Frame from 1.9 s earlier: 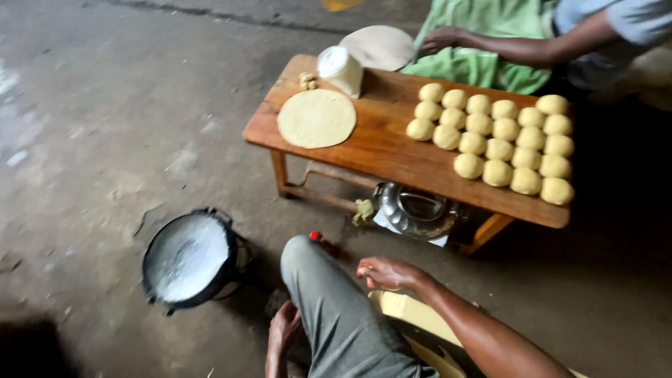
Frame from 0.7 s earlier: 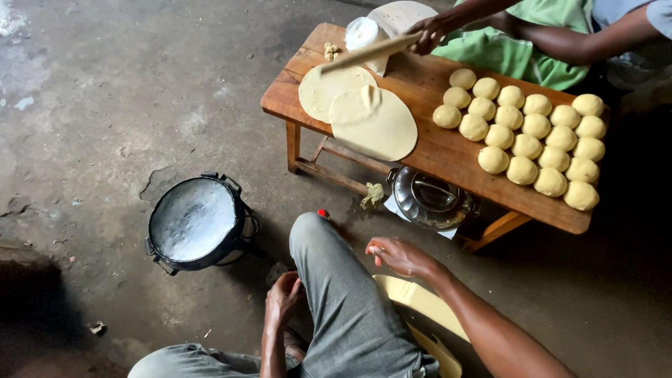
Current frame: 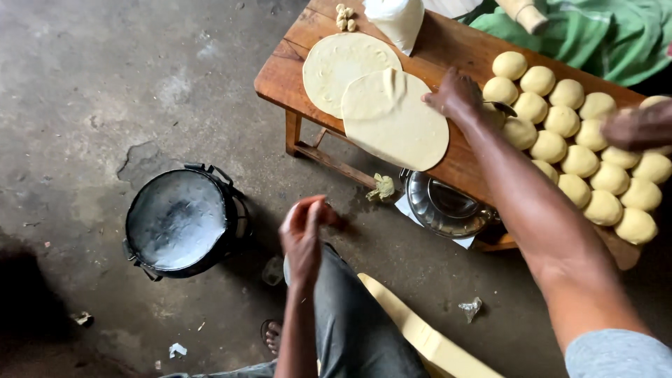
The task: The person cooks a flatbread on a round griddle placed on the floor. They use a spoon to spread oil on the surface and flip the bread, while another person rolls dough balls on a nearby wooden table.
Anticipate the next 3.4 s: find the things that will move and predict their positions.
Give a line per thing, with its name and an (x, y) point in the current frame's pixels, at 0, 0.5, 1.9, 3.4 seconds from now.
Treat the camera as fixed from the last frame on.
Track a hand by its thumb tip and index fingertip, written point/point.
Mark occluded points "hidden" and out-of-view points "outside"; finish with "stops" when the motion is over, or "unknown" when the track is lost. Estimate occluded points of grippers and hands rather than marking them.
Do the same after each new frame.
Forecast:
round flatbread: (396, 120) (383, 125) (180, 200) (181, 197)
metal spoon: (500, 108) (474, 112) (417, 247) (422, 248)
left hand: (319, 203)/(325, 196) (376, 140)/(381, 133) (206, 186)/(183, 179) (195, 176)/(179, 177)
right hand: (425, 95)/(448, 79) (405, 118)/(410, 114) (399, 243)/(400, 248) (403, 242)/(406, 254)

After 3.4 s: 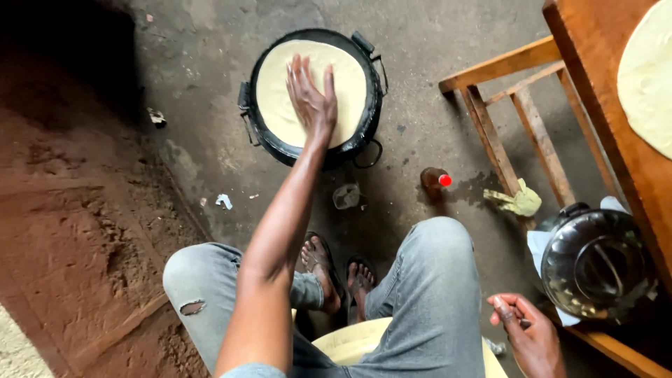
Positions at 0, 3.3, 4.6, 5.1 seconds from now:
round flatbread: (311, 94) (195, 199) stops
round flatbread: (656, 82) (656, 82) (479, 138) (489, 145)
metal spoon: (514, 319) hidden (617, 197) (585, 207)
left hand: (332, 71)/(312, 57) (242, 21)/outside (465, 76)/(458, 61) (507, 96)/(508, 81)
right hand: (499, 299)/(488, 306) (501, 346)/(504, 361) (529, 138)/(566, 135) (530, 127)/(549, 130)

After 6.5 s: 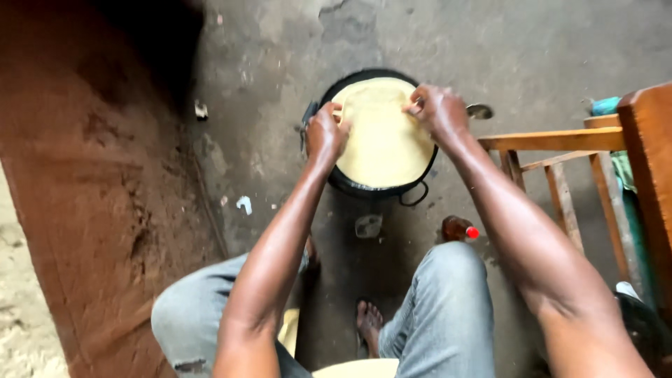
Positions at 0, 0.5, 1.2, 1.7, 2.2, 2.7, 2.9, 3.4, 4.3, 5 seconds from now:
round flatbread: (426, 179) (426, 179) hidden hidden hidden hidden hidden (415, 130) (420, 164) (389, 156)
round flatbread: (380, 132) (382, 123) (374, 116) (364, 120) (366, 121) (374, 124) (374, 117) (349, 101) (339, 129) (363, 121)
metal spoon: (472, 111) (484, 116) hidden hidden (451, 138) (441, 139) (408, 132) (519, 247) hidden hidden
oil bottle with red cap: (458, 229) (458, 229) (458, 229) (458, 229) (458, 229) (458, 229) (458, 229) (458, 229) (487, 184) (480, 160)
left hand: (348, 121)/(342, 108) (349, 111)/(346, 105) (370, 114)/(365, 89) (405, 129)/(395, 101) (397, 129)/(392, 103) (380, 110)/(376, 109) (360, 86)/(360, 104) (356, 120)/(352, 117) (372, 132)/(373, 120) (388, 134)/(391, 130)
right hand: (407, 111)/(414, 102) (411, 110)/(421, 106) (439, 108)/(458, 90) (502, 138)/(489, 141) (494, 115)/(457, 127) (462, 130)/(443, 134) (401, 145)/(399, 143) (493, 219)/(481, 230) (467, 192)/(485, 179) (476, 176)/(510, 165)

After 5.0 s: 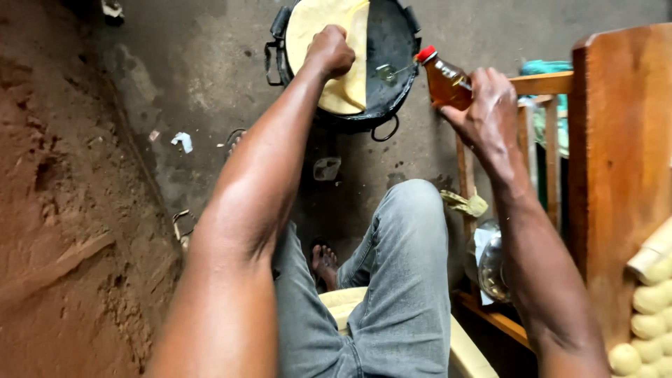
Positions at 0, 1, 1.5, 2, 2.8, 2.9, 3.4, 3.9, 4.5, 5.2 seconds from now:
round flatbread: (310, 37) (337, 58) (310, 46) (316, 61) (306, 52) (315, 52) (304, 40) (319, 54) (259, 35) (213, 77)
metal spoon: hidden hidden hidden hidden hidden hidden (453, 51) (428, 35) (383, 43) (388, 54)
oil bottle with red cap: (446, 82) (460, 79) (495, 77) (431, 142) (412, 150) stops
left hand: (339, 56)/(343, 52) (371, 100)/(378, 55) (340, 46)/(322, 12) (354, 49)/(340, 13) (351, 53)/(335, 18) (359, 62)/(354, 22) (343, 38)/(329, 2) (358, 61)/(354, 31) (283, 50)/(278, 22) (239, 98)/(230, 73)
right hand: (436, 106)/(470, 93) (415, 87)/(444, 79) (436, 84)/(461, 84) (399, 149)/(420, 142) (433, 167)/(428, 166) (462, 140)/(452, 147) (495, 47)/(459, 51) (456, 32)/(435, 36) (398, 43)/(382, 37) (317, 76)/(313, 58)

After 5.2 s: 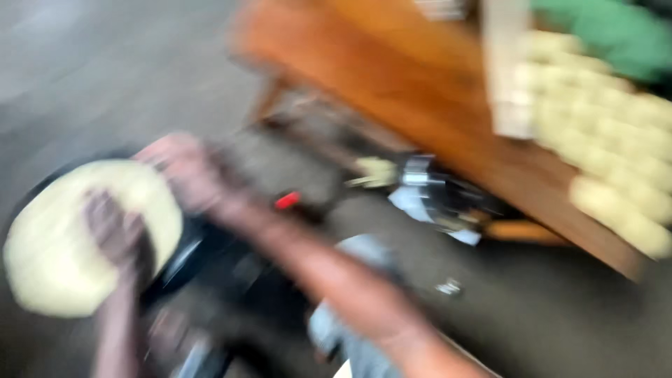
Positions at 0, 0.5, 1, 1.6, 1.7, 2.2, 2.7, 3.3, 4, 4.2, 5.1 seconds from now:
round flatbread: hidden hidden hidden (97, 164) (108, 157) hidden hidden hidden hidden hidden (90, 169)
round flatbread: (90, 237) (146, 167) (151, 153) (138, 149) (136, 148) (126, 144) (133, 166) (127, 157) (129, 151) (135, 155) (99, 162)
metal spoon: (187, 111) (197, 113) (211, 108) (154, 70) (154, 65) (158, 58) (161, 80) (172, 69) (158, 98) (161, 98) (122, 145)
left hand: (127, 232)/(103, 222) (174, 137)/(144, 123) (138, 128)/(116, 129) (41, 182)/(92, 151) (66, 163)/(104, 145) (146, 127)/(123, 113) (176, 135)/(149, 122) (167, 127)/(142, 109) (174, 138)/(149, 117) (171, 130)/(143, 115) (72, 156)/(101, 148)
right hand: (126, 189)/(115, 177) (209, 83)/(202, 93) (217, 77)/(213, 97) (170, 46)/(163, 63) (175, 42)/(167, 57) (181, 42)/(173, 58) (188, 55)/(173, 64) (180, 73)/(169, 59) (169, 67)/(167, 84) (173, 68)/(172, 86) (141, 126)/(137, 139)

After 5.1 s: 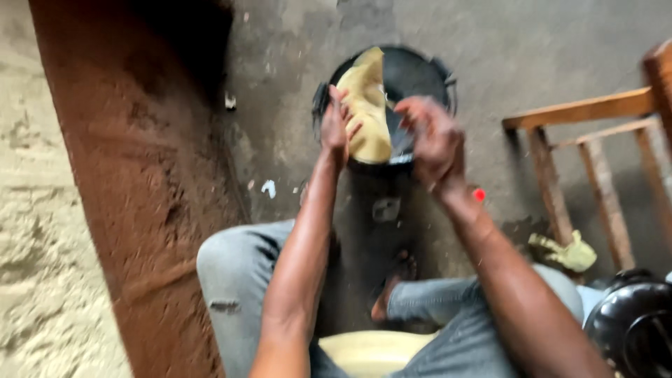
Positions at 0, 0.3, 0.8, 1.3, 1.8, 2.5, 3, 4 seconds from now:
round flatbread: (365, 110) (363, 107) hidden hidden hidden (386, 115) (397, 116) (370, 128)
round flatbread: (338, 96) (330, 93) (353, 109) (350, 121) (352, 121) hidden hidden (396, 133)
metal spoon: (393, 105) (425, 99) (429, 108) (429, 122) (434, 110) (441, 89) (482, 123) (547, 254)
left hand: (336, 83)/(345, 86) (347, 100)/(347, 85) (387, 114)/(378, 89) (393, 111)/(382, 86) (362, 102)/(357, 91) (345, 48)/(348, 24) (415, 87)/(407, 85) (394, 115)/(386, 114)
right hand: (424, 101)/(404, 106) (448, 87)/(430, 95) (457, 92)/(440, 102) (467, 97)/(446, 110) (410, 112)/(392, 116) (459, 86)/(445, 90) (517, 108)/(495, 114) (492, 221)/(506, 211)

